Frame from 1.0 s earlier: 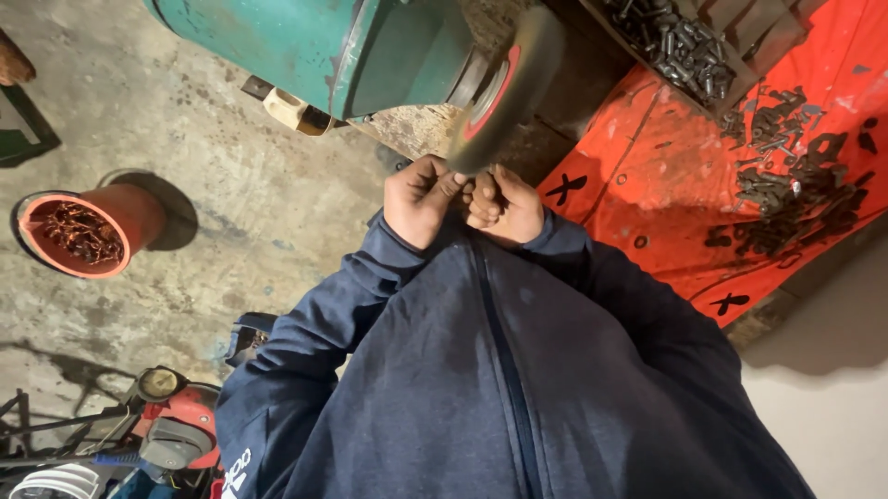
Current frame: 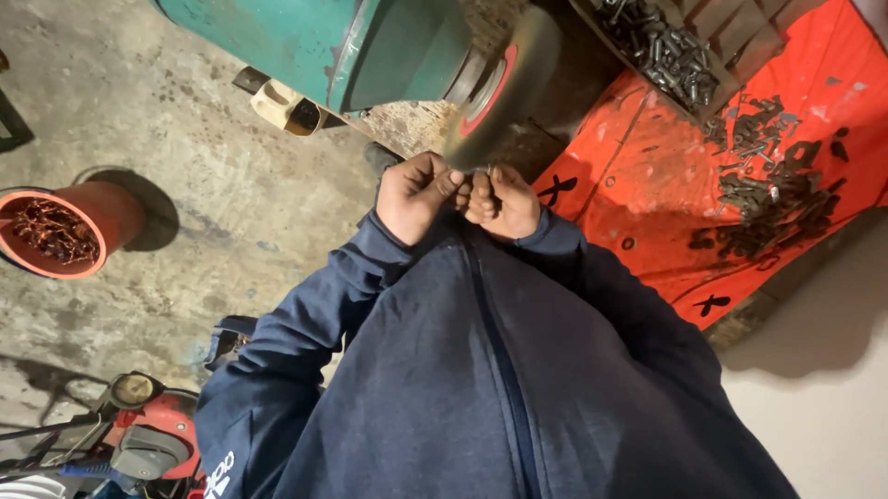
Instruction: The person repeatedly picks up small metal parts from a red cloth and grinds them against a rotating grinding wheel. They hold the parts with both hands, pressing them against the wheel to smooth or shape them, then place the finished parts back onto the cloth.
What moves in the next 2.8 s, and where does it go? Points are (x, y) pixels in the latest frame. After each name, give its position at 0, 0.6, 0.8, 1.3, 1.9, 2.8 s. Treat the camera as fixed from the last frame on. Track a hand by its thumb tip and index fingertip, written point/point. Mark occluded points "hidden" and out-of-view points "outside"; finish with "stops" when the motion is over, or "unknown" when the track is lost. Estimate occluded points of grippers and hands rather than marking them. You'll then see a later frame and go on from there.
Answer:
small metal part: (466, 172) (444, 165) (441, 165) (438, 162) (443, 163) (453, 169)
left hand: (455, 173)/(453, 186) (437, 171)/(441, 178) (434, 173)/(438, 179) (435, 172)/(437, 171) (439, 168)/(440, 173) (449, 174)/(450, 178)
right hand: (500, 170)/(487, 195) (476, 174)/(467, 190) (475, 172)/(478, 185) (476, 165)/(466, 191) (483, 167)/(469, 192) (490, 166)/(477, 189)

